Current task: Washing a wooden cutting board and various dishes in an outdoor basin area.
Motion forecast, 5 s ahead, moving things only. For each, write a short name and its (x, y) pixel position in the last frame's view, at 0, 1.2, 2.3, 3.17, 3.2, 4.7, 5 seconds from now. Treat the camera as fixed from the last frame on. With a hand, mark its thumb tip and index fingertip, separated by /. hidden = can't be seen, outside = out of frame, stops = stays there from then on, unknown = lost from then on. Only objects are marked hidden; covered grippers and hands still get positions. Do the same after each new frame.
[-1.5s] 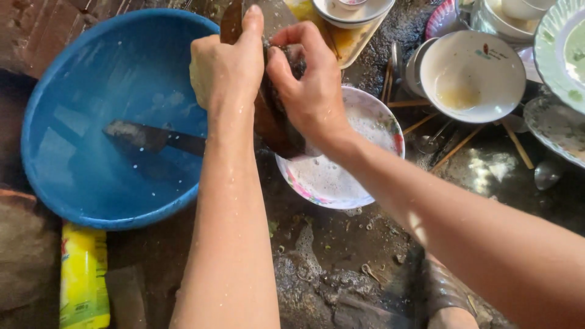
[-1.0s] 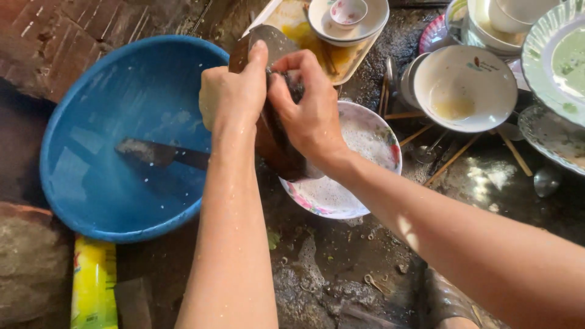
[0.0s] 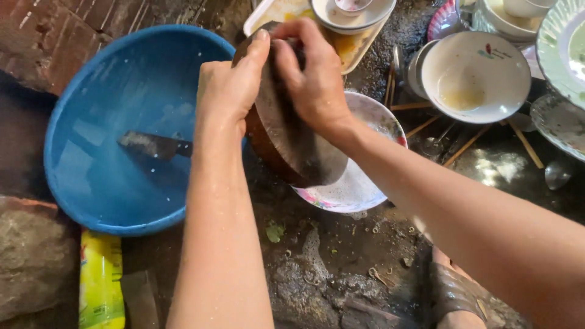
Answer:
round wooden cutting board: (289, 108) (278, 105) (284, 30) (251, 96) (256, 97) (292, 124) (289, 122)
steel wool scrubber: (291, 53) (299, 80) (319, 30) (333, 135) (334, 117) (284, 49) (305, 65)
left hand: (266, 33)/(260, 69) (254, 40)/(243, 70) outside (219, 46)/(217, 59) (222, 46)/(219, 60) (273, 55)/(281, 74) (273, 53)/(277, 74)
right hand: (292, 44)/(293, 35) (296, 72)/(300, 66) (289, 33)/(307, 4) (336, 135)/(335, 121) (335, 124)/(338, 110) (292, 47)/(291, 38) (302, 55)/(304, 52)

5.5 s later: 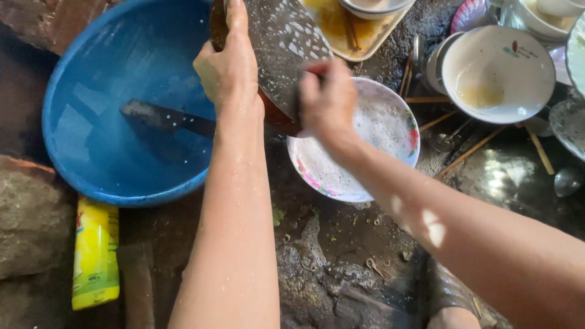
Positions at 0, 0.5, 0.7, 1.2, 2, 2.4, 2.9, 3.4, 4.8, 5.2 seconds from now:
round wooden cutting board: (274, 55) (273, 54) (280, 65) (294, 84) (295, 88) (311, 105) (303, 112) (282, 82) (298, 93) (295, 82)
steel wool scrubber: (311, 82) (294, 92) (310, 70) (315, 49) (311, 116) (351, 86) (316, 53) (335, 111) (331, 64) (303, 51)
left hand: outside/(238, 25) (228, 6)/(235, 36) (235, 4)/(247, 34) (267, 8)/(270, 42) (281, 12)/(271, 43) (305, 24)/(298, 42) (295, 35)/(292, 56) (244, 14)/(247, 42) (270, 19)/(258, 58) (267, 21)/(266, 55)
right hand: (309, 75)/(311, 69) (290, 83)/(292, 78) (309, 64)/(309, 60) (310, 35)/(313, 30) (318, 93)/(322, 89) (362, 63)/(363, 62) (317, 38)/(321, 37) (336, 95)/(339, 95) (323, 53)/(329, 52) (294, 45)/(300, 38)

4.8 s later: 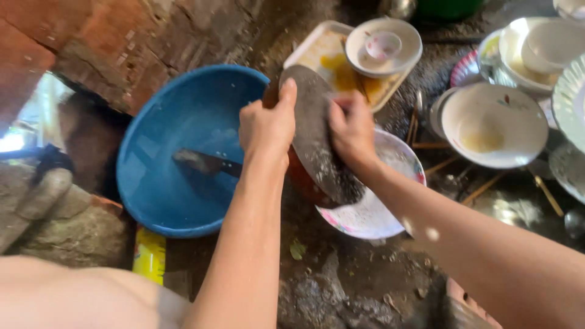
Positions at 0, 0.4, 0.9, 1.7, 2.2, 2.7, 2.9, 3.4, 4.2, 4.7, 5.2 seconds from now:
round wooden cutting board: (313, 137) (310, 128) (315, 126) (303, 134) (315, 133) (330, 140) (326, 131) (315, 119) (310, 115) (318, 123) (323, 127)
steel wool scrubber: (340, 111) (306, 97) (296, 95) (283, 119) (314, 109) (321, 77) (369, 119) (304, 100) (335, 140) (348, 129) (340, 109)
left hand: (291, 81)/(279, 108) (289, 82)/(286, 106) (284, 81)/(284, 107) (280, 89)/(280, 114) (287, 82)/(286, 104) (303, 82)/(300, 106) (302, 74)/(300, 98) (283, 73)/(279, 96) (283, 71)/(282, 97) (288, 72)/(289, 96) (286, 74)/(287, 100)
right hand: (334, 103)/(339, 102) (310, 99)/(315, 93) (326, 85)/(332, 80) (300, 109)/(307, 103) (330, 92)/(336, 91) (335, 56)/(337, 56) (386, 92)/(392, 95) (327, 77)/(330, 76) (353, 113)/(360, 115) (370, 103)/(373, 107) (365, 83)/(372, 82)

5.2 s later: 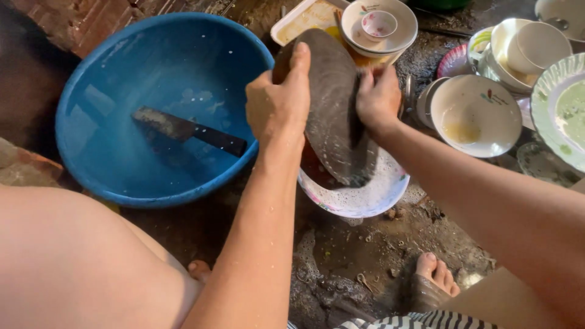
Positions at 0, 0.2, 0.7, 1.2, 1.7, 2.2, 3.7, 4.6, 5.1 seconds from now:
round wooden cutting board: (327, 110) (298, 92) (319, 96) (326, 71) (384, 63) (368, 72) (370, 74) (362, 65) (373, 83)
steel wool scrubber: (367, 90) (333, 102) (378, 133) (388, 136) stops
left hand: (300, 44)/(290, 75) (279, 40)/(275, 67) (289, 41)/(283, 67) (249, 43)/(255, 68) (259, 60)/(274, 57) (259, 50)/(265, 60) (344, 38)/(352, 42) (318, 43)/(324, 47) (265, 77)/(266, 72)
right hand: (367, 71)/(373, 71) (317, 86)/(319, 83) (375, 117)/(377, 120) (386, 41)/(370, 49) (429, 35)/(406, 49) (423, 55)/(397, 57) (414, 54)/(390, 55) (425, 69)/(405, 74) (423, 67)/(398, 67)

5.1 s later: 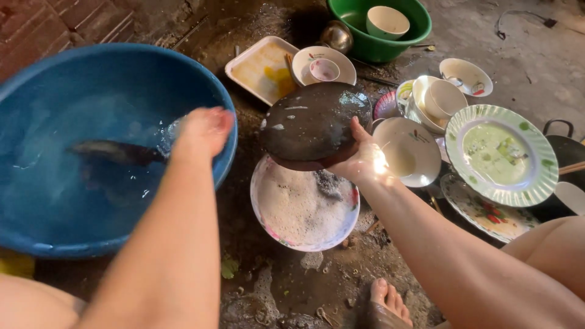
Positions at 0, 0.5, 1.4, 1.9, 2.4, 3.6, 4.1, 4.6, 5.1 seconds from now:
round wooden cutting board: (316, 125) (320, 124) (317, 134) (307, 130) (316, 120) (315, 124) (311, 115) (317, 114) (308, 116)
left hand: (215, 113)/(217, 108) (237, 104)/(244, 110) (374, 116)/(364, 95) (315, 92)/(280, 78) (200, 108)/(207, 108) (306, 88)/(318, 103) (211, 109)/(222, 109) (183, 123)/(194, 126) (355, 112)/(343, 103)
right hand: (355, 116)/(335, 114) (360, 114)/(339, 112) (379, 118)/(345, 126) (373, 100)/(342, 107) (365, 103)/(336, 102) (342, 121)/(334, 115) (340, 121)/(340, 116) (347, 120)/(342, 113) (358, 113)/(345, 113)

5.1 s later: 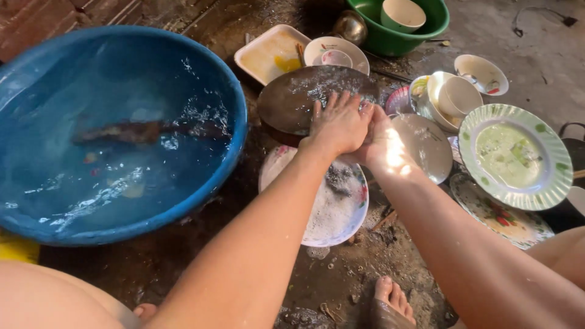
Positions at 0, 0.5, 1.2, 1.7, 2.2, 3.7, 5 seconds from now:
round wooden cutting board: (316, 105) (326, 111) (316, 112) (317, 107) (316, 115) (308, 112) (315, 120)
left hand: (366, 102)/(353, 92) (298, 69)/(266, 68) (170, 129)/(185, 123) (212, 84)/(220, 89) (302, 71)/(309, 78) (209, 90)/(231, 89) (377, 97)/(363, 76)
right hand: (369, 103)/(354, 103) (380, 83)/(379, 91) (358, 105)/(335, 104) (355, 106)/(350, 105) (358, 107)/(351, 108) (350, 99)/(332, 100) (394, 97)/(360, 103)

